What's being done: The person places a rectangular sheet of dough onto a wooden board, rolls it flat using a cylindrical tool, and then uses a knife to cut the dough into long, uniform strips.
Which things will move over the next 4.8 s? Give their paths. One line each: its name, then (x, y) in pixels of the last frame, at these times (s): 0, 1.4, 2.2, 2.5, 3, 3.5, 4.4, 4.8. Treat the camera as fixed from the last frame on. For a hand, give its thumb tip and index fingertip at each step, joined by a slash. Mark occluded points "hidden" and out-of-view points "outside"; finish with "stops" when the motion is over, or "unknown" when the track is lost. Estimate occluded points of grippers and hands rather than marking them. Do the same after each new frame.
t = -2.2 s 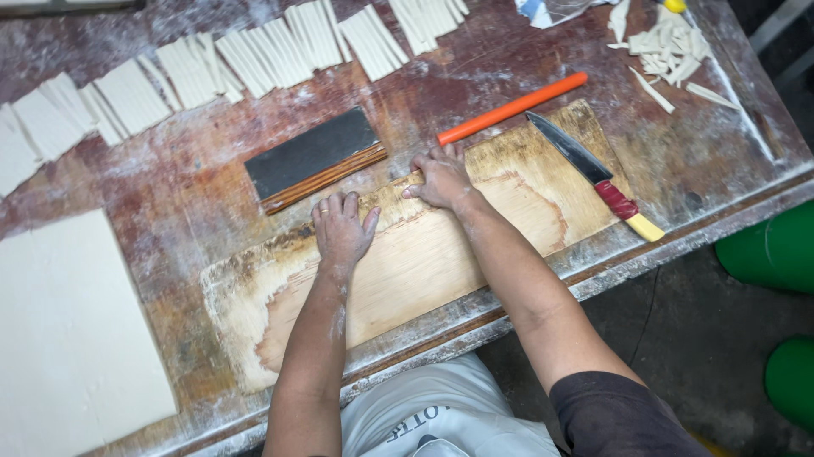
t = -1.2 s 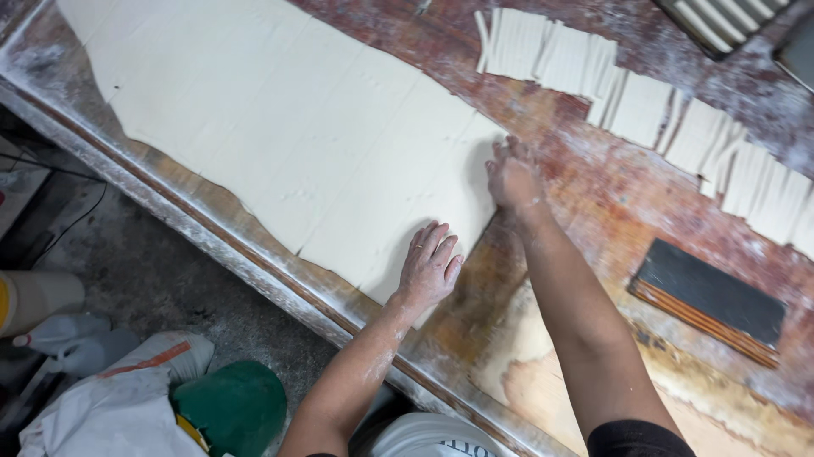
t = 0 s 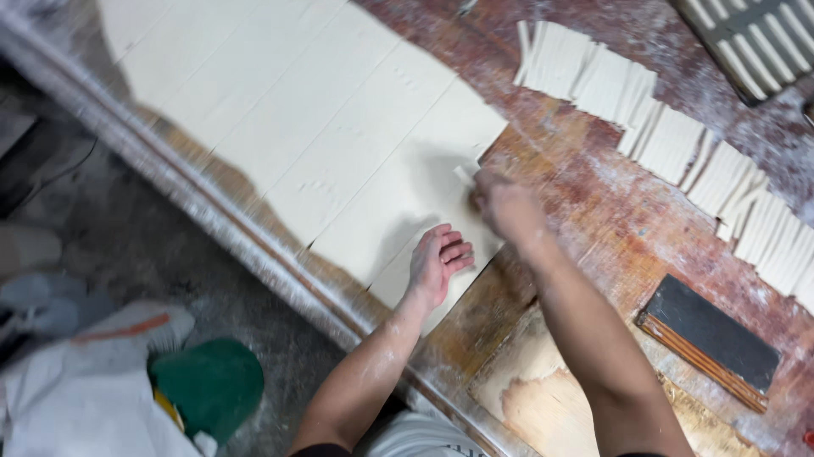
rectangular dough sheet: (455, 248) (539, 375) outside outside outside stops
left hand: (442, 234)/(450, 228) (445, 294)/(468, 295) (599, 395)/(581, 354) (623, 454)/(649, 415) (610, 434)/(627, 401) (598, 434)/(615, 397) (602, 439)/(618, 396) (592, 429)/(612, 394)
right hand: (474, 207)/(477, 198) (633, 404)/(638, 374) outside outside outside outside stops

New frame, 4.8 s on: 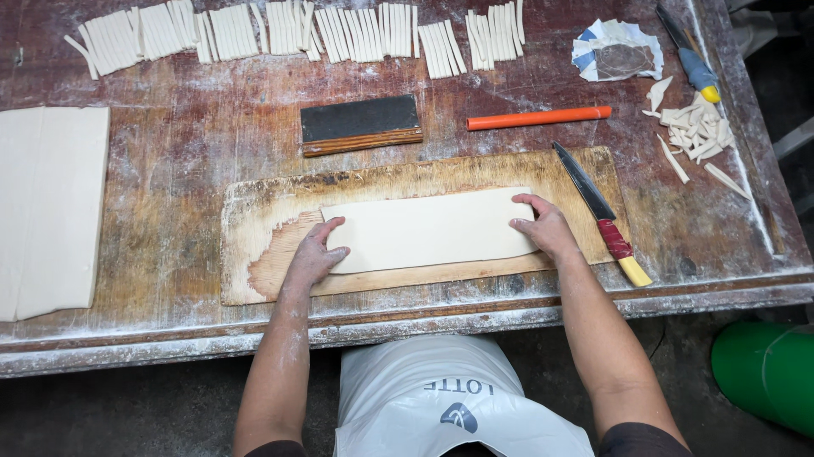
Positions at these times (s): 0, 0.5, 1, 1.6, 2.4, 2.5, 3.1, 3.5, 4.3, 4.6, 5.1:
left hand: (346, 253)/(343, 220) (331, 230)/(320, 206) (399, 233)/(387, 204) (472, 270)/(454, 210) (528, 250)/(513, 211) (511, 243)/(492, 210) (331, 236)/(318, 235) (355, 249)/(351, 216) (392, 246)/(372, 211) (500, 266)/(498, 207) (546, 256)/(551, 200)
right hand: (512, 223)/(514, 196) (523, 210)/(535, 197) (515, 212)/(529, 201) (546, 222)/(551, 205) (552, 179)/(555, 167) (517, 188)/(516, 173) (531, 219)/(542, 200) (450, 222)/(461, 199) (549, 219)/(568, 207) (535, 217)/(544, 219) (553, 213)/(557, 214)

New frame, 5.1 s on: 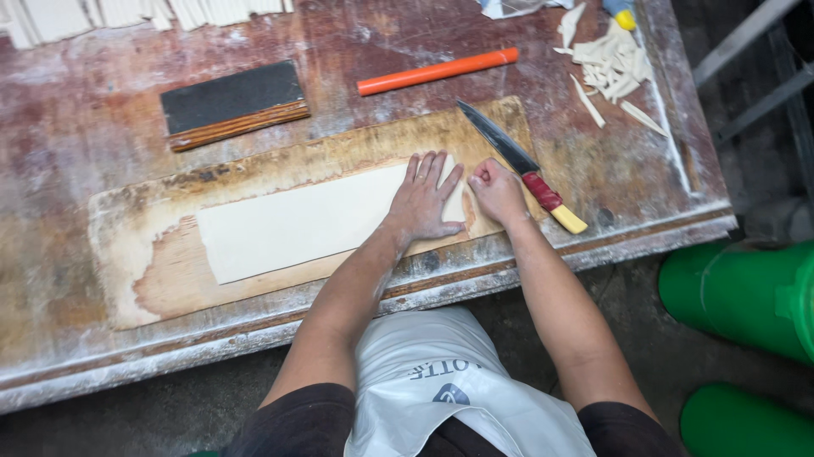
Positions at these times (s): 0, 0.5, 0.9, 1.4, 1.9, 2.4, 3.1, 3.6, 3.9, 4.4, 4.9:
knife with red and yellow handle: (524, 166) (524, 166) (524, 166) (524, 166) (513, 205) (465, 222) (521, 238) (477, 234) (468, 239) (454, 235) (454, 222)
left hand: (462, 230)/(462, 168) (238, 239)/(207, 227) (239, 228)/(211, 212) (407, 221)/(399, 188) (446, 211)/(449, 198) (443, 208)/(449, 196) (493, 158)/(494, 158) (408, 142)/(394, 126) (411, 147)/(408, 140) (435, 211)/(442, 204) (431, 211)/(439, 205)
right hand: (470, 181)/(475, 180) (435, 182)/(455, 158) (424, 179)/(446, 156) (484, 183)/(494, 161) (501, 228)/(511, 220) (467, 255)/(469, 251) (510, 254)/(517, 252) (472, 256)/(479, 252) (463, 265)/(470, 261) (453, 267)/(457, 261) (450, 247)/(453, 241)

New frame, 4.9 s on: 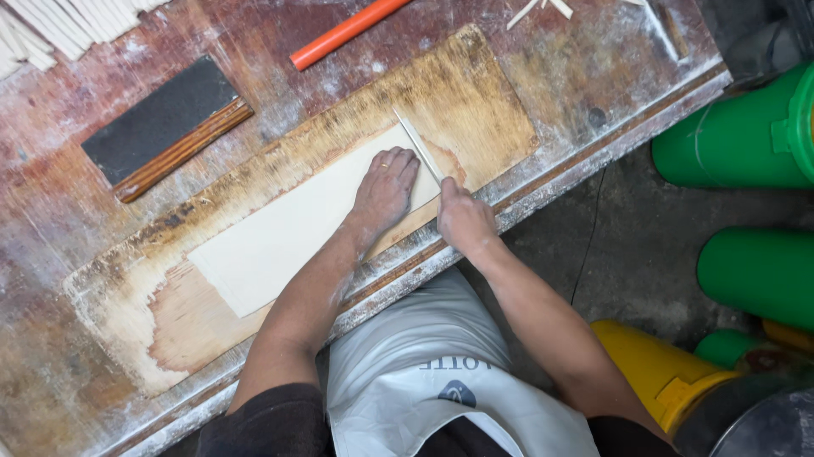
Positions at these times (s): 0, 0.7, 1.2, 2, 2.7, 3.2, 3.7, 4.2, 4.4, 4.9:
rectangular dough sheet: (313, 221) (313, 220) (309, 222) (307, 226) (301, 231) (299, 234) (297, 238) (295, 238) stops
knife with red and yellow handle: (440, 182) (446, 188) (432, 201) (426, 207) (410, 200) (407, 216) (395, 213) (388, 205) (410, 189) (381, 210)
left hand: (412, 176)/(418, 166) (409, 177)/(415, 169) (398, 180)/(410, 172) (393, 187)/(401, 176) (384, 194)/(390, 184) (382, 194)/(387, 186) (377, 201)/(383, 193) (372, 204)/(379, 193) (367, 204)/(373, 197) (366, 206)/(371, 195)
right hand: (444, 208)/(445, 200) (448, 213)/(452, 207) (442, 234)/(442, 225) (430, 233)/(434, 228) (416, 226)/(416, 218) (419, 247)/(420, 237) (409, 246)/(408, 235) (398, 234)/(400, 226) (417, 212)/(423, 211) (390, 233)/(394, 227)

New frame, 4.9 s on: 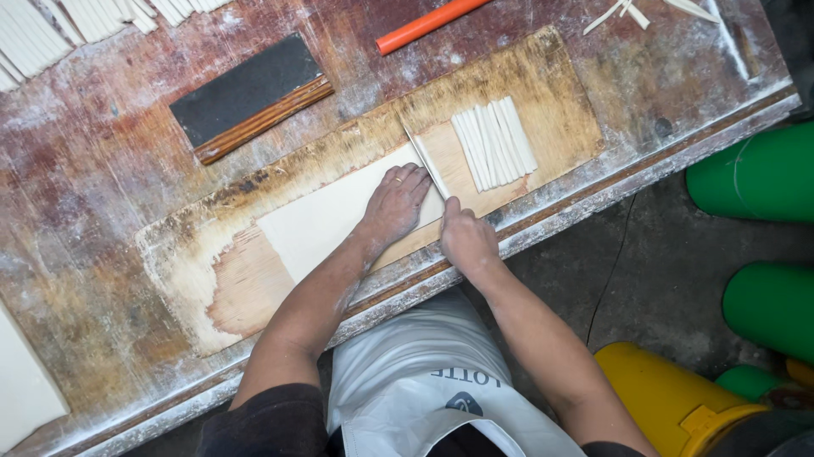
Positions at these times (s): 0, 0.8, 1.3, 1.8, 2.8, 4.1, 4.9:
rectangular dough sheet: (350, 217) (348, 219) (347, 223) (344, 227) (340, 228) (332, 230) (329, 235)
knife with red and yellow handle: (443, 197) (435, 203) (433, 208) (430, 218) (413, 211) (396, 220) (393, 239)
left hand: (423, 194)/(428, 184) (417, 198)/(421, 189) (407, 202)/(413, 194) (405, 203)/(410, 197) (395, 212)/(400, 203) (381, 217)/(386, 208) (374, 223)/(376, 218)
right hand: (447, 221)/(450, 217) (439, 229)/(442, 225) (436, 234)/(439, 227) (433, 242)/(438, 240) (422, 246)/(421, 235) (407, 252)/(408, 245) (397, 270)/(402, 264)

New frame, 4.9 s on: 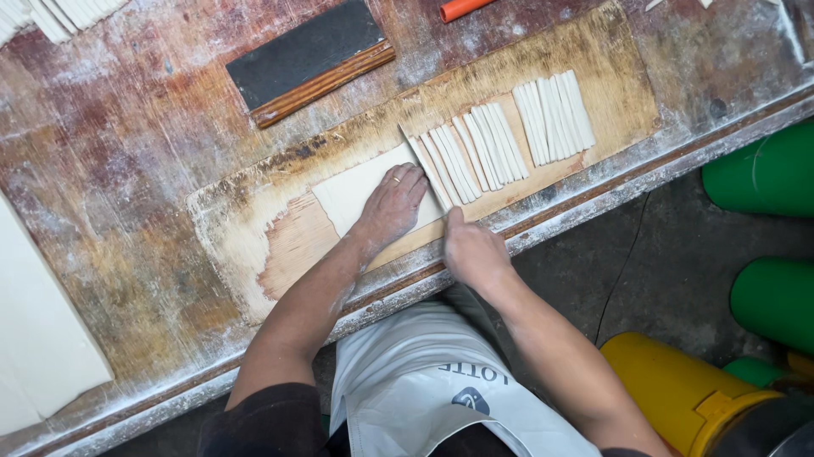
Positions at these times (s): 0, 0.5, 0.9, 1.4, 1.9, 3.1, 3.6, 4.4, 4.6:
rectangular dough sheet: (376, 203) (375, 204) (373, 205) (372, 204) (368, 207) (363, 210) (361, 210) stops
knife with red and yellow handle: (445, 208) (434, 198) (443, 220) (437, 215) (427, 221) (419, 233) (412, 233) (405, 219) (397, 233)
left hand: (424, 193)/(424, 188) (418, 195)/(422, 187) (414, 197)/(417, 191) (408, 200)/(413, 190) (403, 204)/(407, 196) (388, 210)/(395, 202) (386, 209)/(390, 203) (373, 220)/(383, 209) (373, 219)/(381, 210)
right hand: (450, 239)/(452, 234) (442, 229)/(442, 221) (446, 248)/(450, 241) (442, 243)/(446, 239) (435, 254)/(435, 247) (426, 264)/(429, 253) (421, 265)/(425, 256) (407, 254)/(411, 247) (406, 263)/(406, 257)

